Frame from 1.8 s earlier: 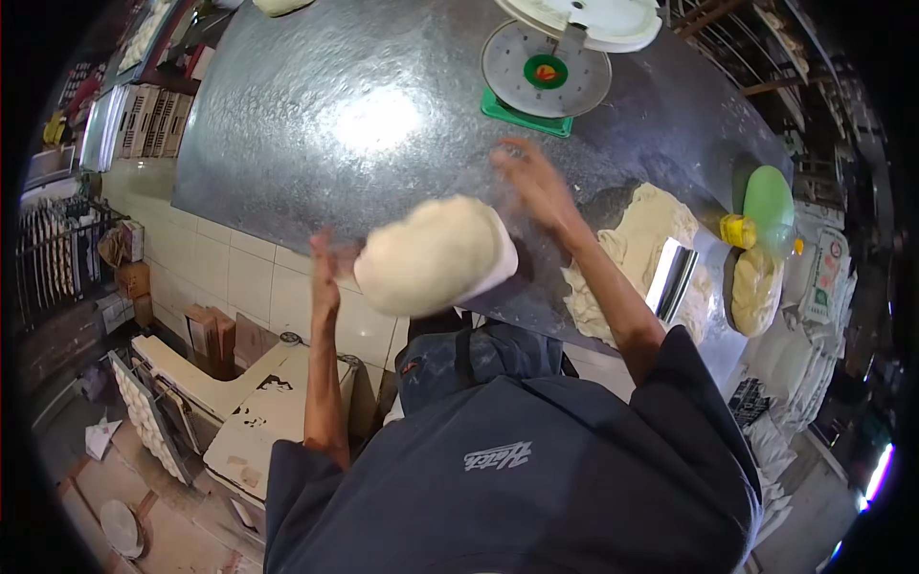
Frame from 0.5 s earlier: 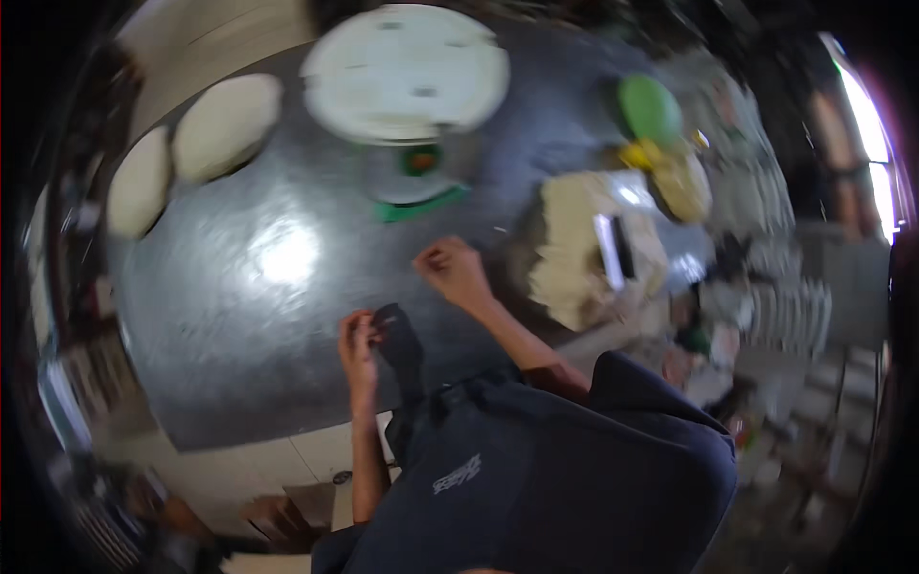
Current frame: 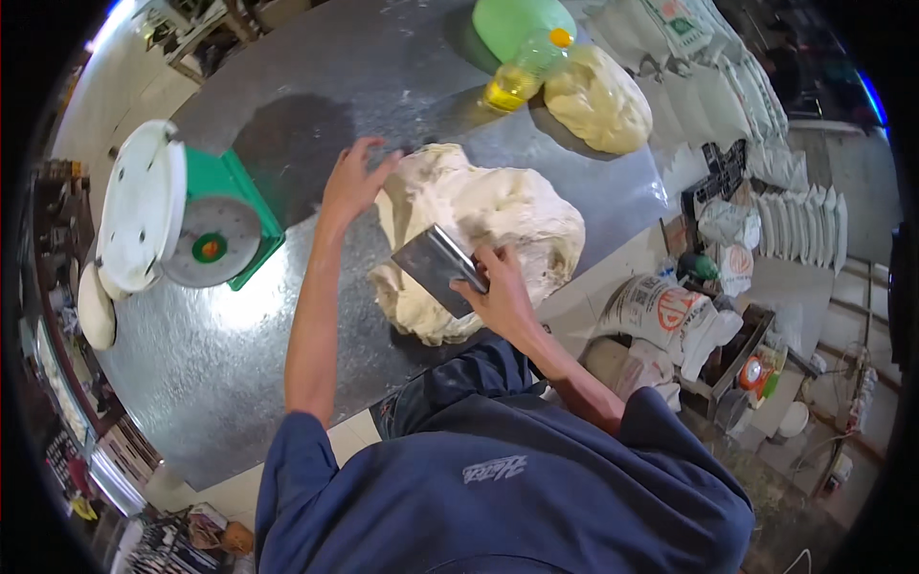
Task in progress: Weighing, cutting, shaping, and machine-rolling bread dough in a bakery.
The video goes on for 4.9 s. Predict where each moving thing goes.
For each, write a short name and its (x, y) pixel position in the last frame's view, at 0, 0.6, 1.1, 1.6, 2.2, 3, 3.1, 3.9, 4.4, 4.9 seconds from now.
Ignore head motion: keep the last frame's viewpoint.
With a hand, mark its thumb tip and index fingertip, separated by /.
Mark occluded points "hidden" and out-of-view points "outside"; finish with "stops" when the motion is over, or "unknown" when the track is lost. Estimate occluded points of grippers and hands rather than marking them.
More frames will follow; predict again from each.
large dough portion: hidden hidden (412, 299) (379, 335) (358, 334) (325, 333) (317, 325) (102, 251) (124, 325) (124, 325)
rough bulk dough mass: (481, 237) (479, 249) (505, 236) stops
steel dough scraper: (438, 268) (420, 155) (490, 247) (459, 221) (435, 232) (377, 277) (371, 271) (346, 151) (402, 342) (415, 334)
left hand: (397, 163)/(381, 152) (404, 268)/(382, 256) (414, 262)/(385, 227) (327, 349)/(312, 337) (329, 307)/(322, 313) (275, 333)/(300, 325) (261, 330)/(285, 316) (86, 212)/(94, 194) (99, 269)/(89, 263) (412, 351)/(398, 343)
right hand: (459, 285)/(478, 249) (435, 194)/(433, 183) (492, 265)/(503, 245) (455, 241)/(478, 223) (437, 262)/(456, 236) (384, 306)/(386, 287) (380, 298)/(380, 287) (350, 164)/(378, 139) (424, 323)/(416, 316) (442, 342)/(448, 318)

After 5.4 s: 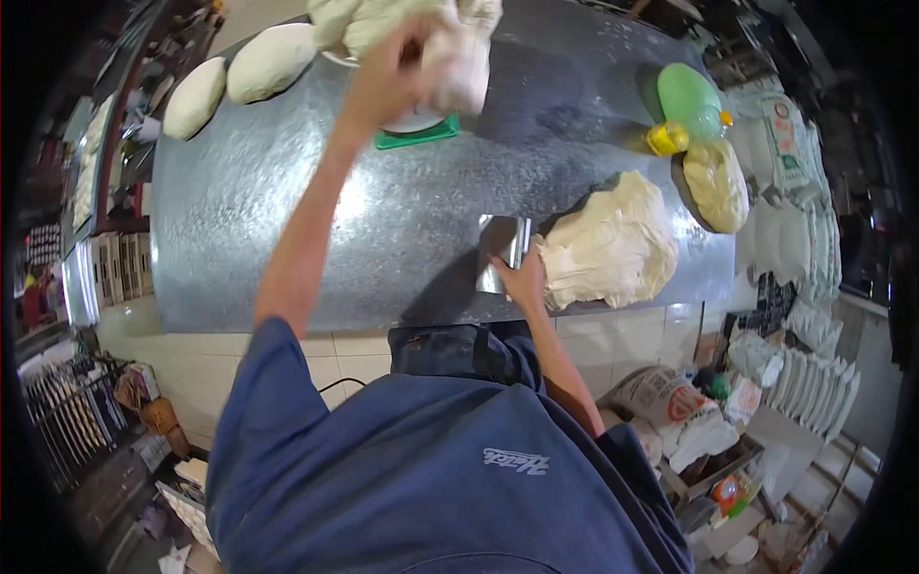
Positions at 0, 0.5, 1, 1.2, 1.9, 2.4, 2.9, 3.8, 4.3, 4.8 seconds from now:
large dough portion: (376, 26) (376, 26) (376, 26) (376, 26) (376, 26) outside (310, 223) (357, 245) (386, 200) (361, 255)
steel dough scraper: (503, 251) (579, 278) (552, 263) (510, 273) (565, 244) stops
left hand: (445, 63)/(438, 45) (305, 78)/(312, 76) (512, 284)/(504, 276) (494, 299)/(485, 297) outside outside (323, 223)/(320, 217) (333, 217)/(333, 220) (424, 248)/(396, 237) (351, 328)/(357, 325)
right hand: (496, 259)/(521, 248) (569, 277)/(592, 271) (554, 279)/(576, 255) (522, 298)/(530, 280) (601, 201)/(628, 205) outside (187, 200)/(209, 163) (340, 221)/(352, 191) (438, 242)/(435, 203) (340, 112)/(349, 104)

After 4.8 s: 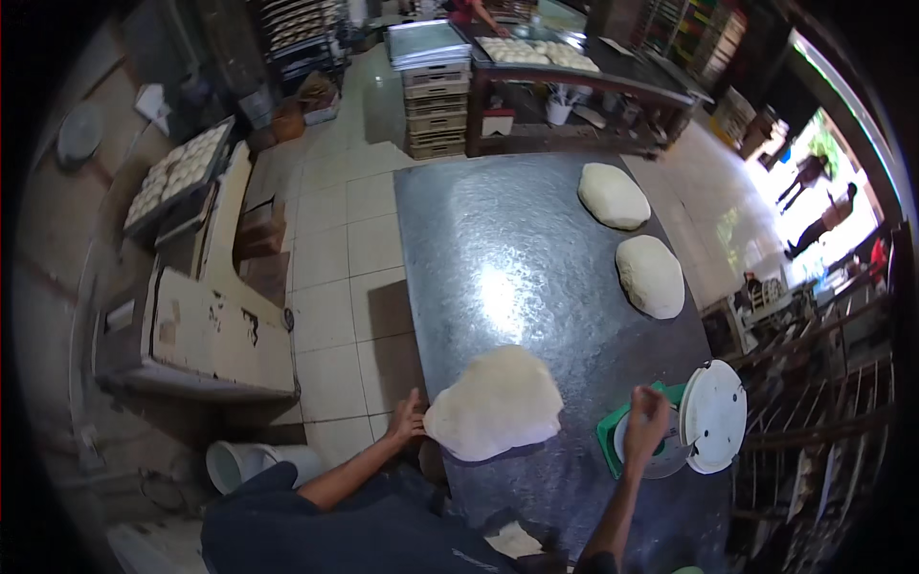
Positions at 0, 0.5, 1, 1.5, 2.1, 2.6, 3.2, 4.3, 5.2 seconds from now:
large dough portion: (495, 403) (484, 387) (541, 386) (495, 409) (522, 341) (549, 206) stops
large dough portion: hidden hidden hidden hidden hidden hidden hidden outside (517, 525)
steel dough scraper: (547, 565) (547, 565) (547, 565) (547, 565) (547, 565) (547, 565) (547, 565) (600, 560) (515, 531)
left hand: (427, 402)/(425, 401) (521, 351)/(521, 321) (509, 403)/(531, 386) (463, 340)/(464, 351) (493, 280)/(506, 291) (498, 269)/(493, 263) (539, 393)/(544, 377) (543, 573)/(558, 556) (485, 471)/(484, 468)
right hand: (637, 395)/(640, 394) (509, 370)/(550, 377) (511, 416)/(548, 397) (589, 447)/(588, 446) (582, 366)/(559, 351) (537, 326)/(554, 327) (569, 454)/(589, 457) (579, 573)/(595, 571) (486, 541)/(512, 541)

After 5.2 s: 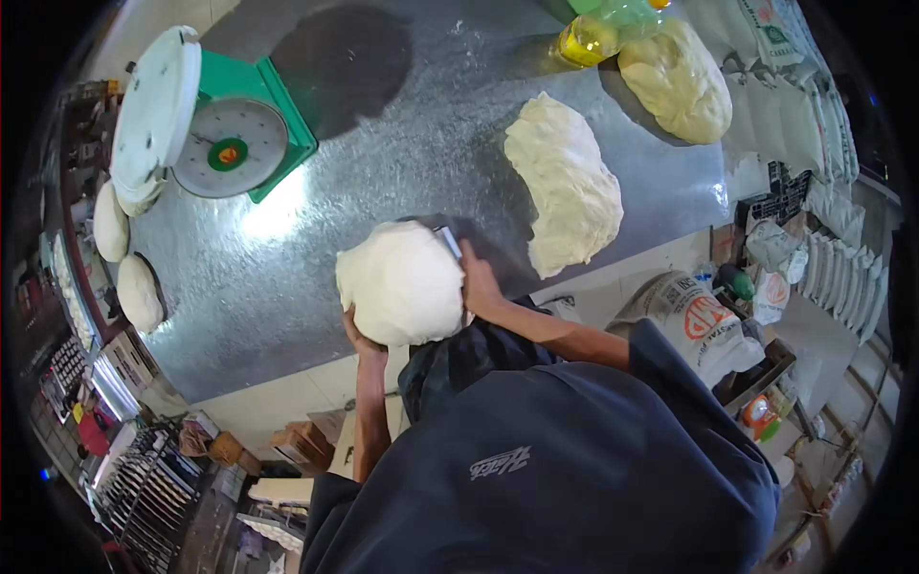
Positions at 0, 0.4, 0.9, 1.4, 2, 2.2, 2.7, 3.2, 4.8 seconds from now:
large dough portion: (402, 283) (141, 281) (147, 119) (143, 172) stops
steel dough scraper: (447, 243) (225, 107) (303, 27) (650, 236) (558, 230) (534, 211) (632, 204) (635, 217) (495, 200)
left hand: (354, 308)/(363, 294) (130, 281)/(135, 247) (105, 145)/(129, 117) (224, 193)/(208, 195) (555, 274)/(547, 259) (539, 270)/(531, 256) (90, 138)/(93, 109) (389, 179)/(377, 169) (102, 120)/(107, 85)
right hand: (460, 281)/(463, 245) (269, 210)/(235, 139) (300, 61)/(325, 32) (631, 214)/(643, 203) (578, 240)/(577, 216) (552, 231)/(556, 204) (624, 201)/(642, 193) (635, 209)/(656, 193) (511, 199)/(538, 172)

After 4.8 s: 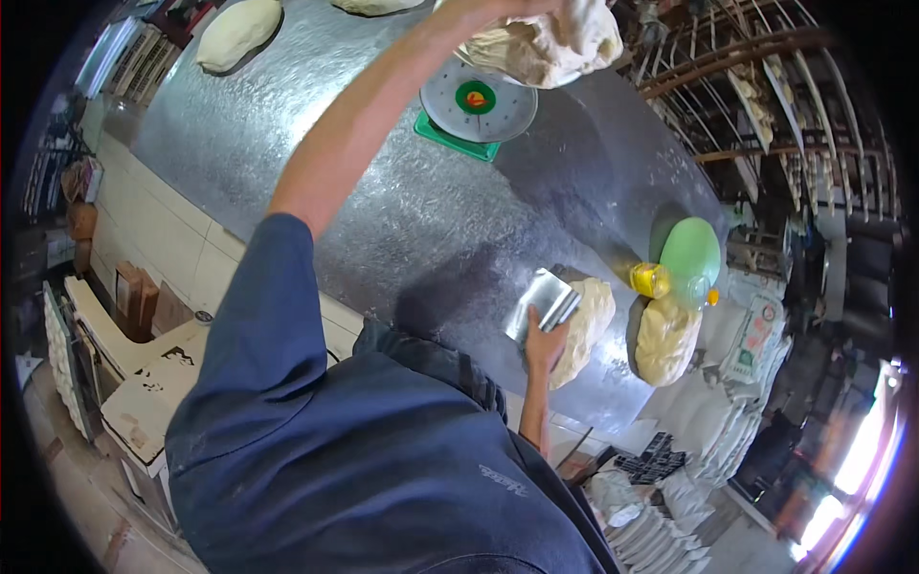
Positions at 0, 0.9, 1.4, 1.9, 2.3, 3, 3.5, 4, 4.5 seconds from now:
large dough portion: (543, 40) (531, 32) (532, 18) (341, 192) (363, 205) (392, 226) (436, 195) (357, 225) (349, 217)
steel dough scraper: (543, 306) (593, 327) stops
left hand: (598, 17)/(618, 16) outside (510, 56)/(479, 15) (274, 225)/(245, 224) (340, 215)/(293, 230) (365, 183)/(368, 182) (418, 292)/(412, 265) (272, 278)/(284, 273) (355, 174)/(360, 142)
right hand: (534, 312)/(559, 314) (668, 129)/(673, 132) outside (214, 155)/(240, 128) (345, 224)/(357, 171) (370, 202)/(377, 165) (440, 292)/(442, 254) (441, 76)/(458, 77) (353, 193)/(396, 166)

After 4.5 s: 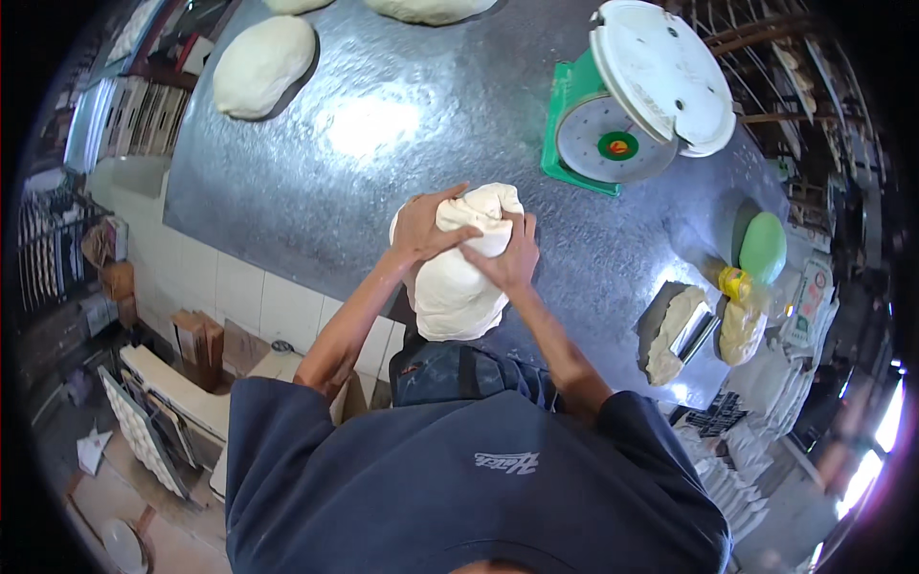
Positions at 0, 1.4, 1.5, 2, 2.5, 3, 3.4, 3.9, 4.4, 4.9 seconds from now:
large dough portion: (459, 263) (496, 237) (498, 224) (380, 91) stops
rough bulk dough mass: (675, 333) (675, 333) (675, 333) (675, 333) (675, 333) (675, 333) (667, 340) (604, 347) (658, 379) (660, 362)
steel dough scraper: (695, 333) (695, 333) (695, 333) (695, 333) (695, 333) (690, 328) (696, 351) (696, 345) (688, 358) (647, 338)
green dial scale with white tray: (616, 135) (616, 135) (616, 135) (616, 135) (618, 129) (727, 209) (743, 235) stops
left hand: (476, 232)/(468, 190) (425, 225)/(458, 220) (422, 203)/(458, 195) (314, 122)/(280, 115) (571, 103)/(567, 74) (711, 180)/(711, 159) (677, 317)/(675, 290) (562, 344)/(547, 332) (652, 385)/(648, 364) (619, 323)/(614, 303)
right hand: (471, 246)/(509, 209) (563, 210)/(547, 203) (564, 190)/(538, 188) (488, 171)/(499, 174) (628, 297)/(630, 303) (675, 327)/(685, 325) (687, 356)/(701, 348) (691, 348)/(706, 338) (678, 363)/(685, 358) (630, 353)/(647, 343)

